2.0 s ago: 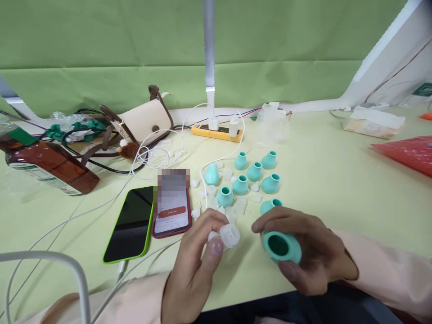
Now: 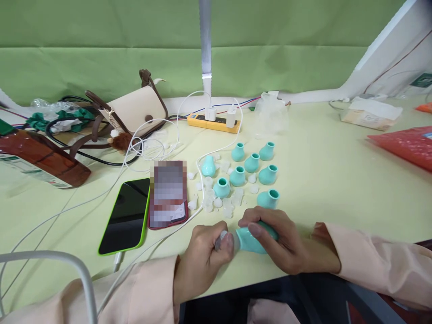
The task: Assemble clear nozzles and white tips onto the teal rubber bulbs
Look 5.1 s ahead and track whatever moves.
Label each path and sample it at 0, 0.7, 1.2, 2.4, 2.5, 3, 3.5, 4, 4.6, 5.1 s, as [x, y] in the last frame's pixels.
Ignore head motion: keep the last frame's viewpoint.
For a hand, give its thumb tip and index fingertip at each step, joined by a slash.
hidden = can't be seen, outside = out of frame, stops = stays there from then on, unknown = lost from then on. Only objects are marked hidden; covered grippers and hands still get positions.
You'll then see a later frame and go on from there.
teal rubber bulb: [255, 238] [250, 236] [252, 231] [245, 235] [246, 236] [249, 232] [222, 246] [224, 247] [217, 239] [217, 240]
clear plastic nozzle: [228, 240] [226, 235] [226, 230] [226, 230] [225, 231] [231, 228] [235, 244] [240, 239] [234, 227] [234, 229]
white silicone tip: [254, 189] [254, 189] [254, 189] [254, 189] [254, 189] [254, 189] [254, 189] [253, 189] [251, 213] [247, 222]
left hand: [232, 232]/[216, 252] [225, 226]/[219, 252] [221, 216]/[216, 242] [218, 210]/[210, 237] [218, 213]/[212, 240] [236, 235]/[228, 228] [235, 253]/[239, 237] [236, 249]/[242, 236] [232, 235]/[234, 223] [236, 234]/[237, 223]
right hand: [252, 230]/[248, 234] [236, 251]/[238, 231] [238, 257]/[235, 218] [238, 242]/[234, 227] [237, 245]/[234, 228] [246, 254]/[236, 219] [260, 213]/[268, 188] [254, 189]/[261, 191] [262, 208]/[260, 210] [258, 225]/[249, 223]

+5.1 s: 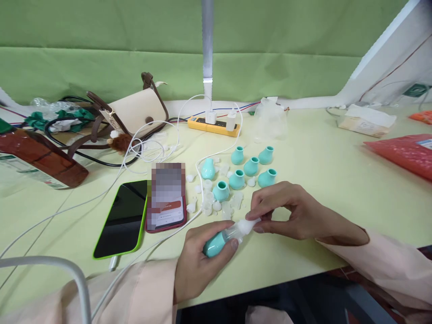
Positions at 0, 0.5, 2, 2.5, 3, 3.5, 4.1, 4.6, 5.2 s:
teal rubber bulb: [215, 245] [216, 253] [336, 172] [300, 150] [297, 152] [291, 152] stops
clear plastic nozzle: [234, 233] [234, 239] [356, 143] [307, 138] [303, 140] stops
white silicone tip: [246, 226] [245, 234] [367, 129] [312, 132] [307, 134] stops
left hand: [235, 239]/[236, 227] [237, 247]/[245, 238] [236, 251]/[246, 239] [234, 248]/[244, 249] [234, 249]/[245, 251] [233, 249]/[244, 252] [234, 248]/[245, 250] [232, 248]/[243, 251] [231, 250]/[241, 254]
right hand: [258, 230]/[249, 227] [257, 239]/[250, 240] [363, 106]/[356, 124] [313, 126]/[315, 126] [306, 130]/[310, 129] [305, 131]/[308, 129] [306, 131]/[307, 129] [279, 155]/[278, 152] [240, 209]/[226, 206]

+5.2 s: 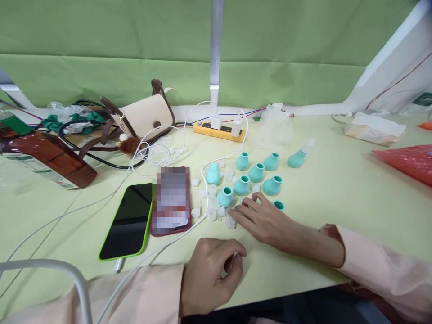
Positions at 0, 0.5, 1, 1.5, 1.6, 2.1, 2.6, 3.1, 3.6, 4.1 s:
clear plastic nozzle: [239, 208] [240, 208] [237, 237] [232, 232] [232, 235] [236, 234] [239, 235] [237, 234] [237, 233] [233, 231]
left hand: [236, 258]/[247, 262] [236, 256]/[246, 261] [237, 233]/[243, 231] [232, 234]/[232, 226] [232, 236]/[233, 228] [236, 238]/[237, 228] [240, 243]/[239, 232] [241, 244]/[240, 231] [239, 243]/[240, 230] [237, 241]/[238, 227]
right hand: [246, 216]/[231, 211] [248, 211]/[238, 212] [262, 260]/[247, 257] [250, 228]/[245, 215] [251, 214]/[249, 205] [250, 208]/[256, 215] [251, 236]/[251, 234] [250, 235]/[249, 237] [252, 234]/[249, 238] [251, 241]/[246, 240]

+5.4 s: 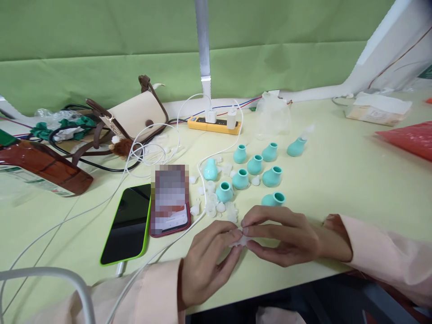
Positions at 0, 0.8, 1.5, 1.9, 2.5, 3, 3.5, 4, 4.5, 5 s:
clear plastic nozzle: [241, 238] [237, 234] [238, 259] [229, 231] [226, 236] [225, 222] [230, 233] [232, 241] [228, 237] [228, 248]
teal rubber bulb: [225, 192] [225, 192] [225, 192] [225, 192] [225, 192] [224, 189] [272, 235] [265, 244] [252, 245] [255, 244]
left hand: [238, 247]/[247, 238] [239, 242]/[241, 225] [245, 267]/[254, 255] [238, 241]/[237, 226] [238, 241]/[229, 234] [228, 233]/[236, 221] [234, 244]/[233, 230] [227, 228]/[216, 257] [217, 217]/[217, 250] [223, 240]/[217, 261]
right hand: [254, 244]/[248, 237] [246, 245]/[240, 230] [270, 259]/[253, 244] [250, 224]/[243, 221] [247, 214]/[242, 197] [227, 190]/[230, 184] [271, 249]/[269, 222] [257, 258]/[248, 240] [242, 260]/[239, 241] [244, 268]/[231, 233]

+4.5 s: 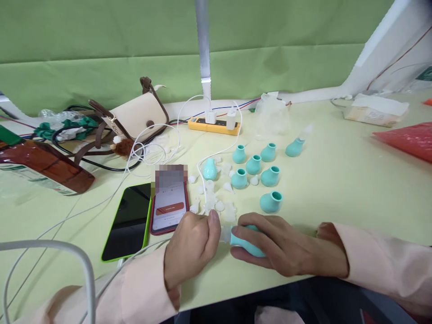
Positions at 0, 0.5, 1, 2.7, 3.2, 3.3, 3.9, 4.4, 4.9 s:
clear plastic nozzle: [225, 234] [225, 243] [228, 246] [287, 205] [276, 208] [276, 209] [288, 220] [274, 222] [265, 221]
teal rubber bulb: [248, 241] [251, 241] [254, 247] [270, 227] [263, 231] [262, 232] [273, 241] [271, 244] [268, 243]
left hand: [215, 214]/[215, 246] [220, 235]/[215, 257] [220, 224]/[219, 256] [225, 259]/[244, 240] unknown
right hand: [239, 255]/[236, 237] [240, 263]/[229, 230] [244, 267]/[231, 234] [271, 243]/[260, 217] [266, 243]/[255, 224] [266, 243]/[255, 225] [281, 255]/[264, 231] [272, 252]/[256, 233] [268, 249]/[253, 236]

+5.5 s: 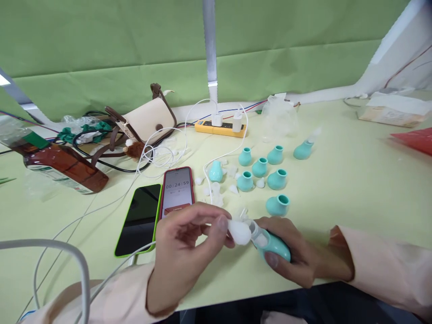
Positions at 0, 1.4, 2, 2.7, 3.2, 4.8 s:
clear plastic nozzle: [257, 235] [249, 231] [250, 229] [255, 229] [265, 228] [293, 139]
teal rubber bulb: [275, 248] [270, 255] [270, 249] [262, 297] hidden [287, 148]
white silicone tip: [238, 231] [236, 219] [235, 217] [337, 295] [234, 200] [298, 131]
left hand: [225, 218]/[233, 222] [239, 231]/[239, 229] [237, 232]/[239, 234] unknown
right hand: [267, 258]/[257, 248] [263, 250]/[248, 229] [260, 248]/[248, 240] [280, 322]/[263, 315] [292, 279]/[268, 228] [295, 138]/[292, 134]

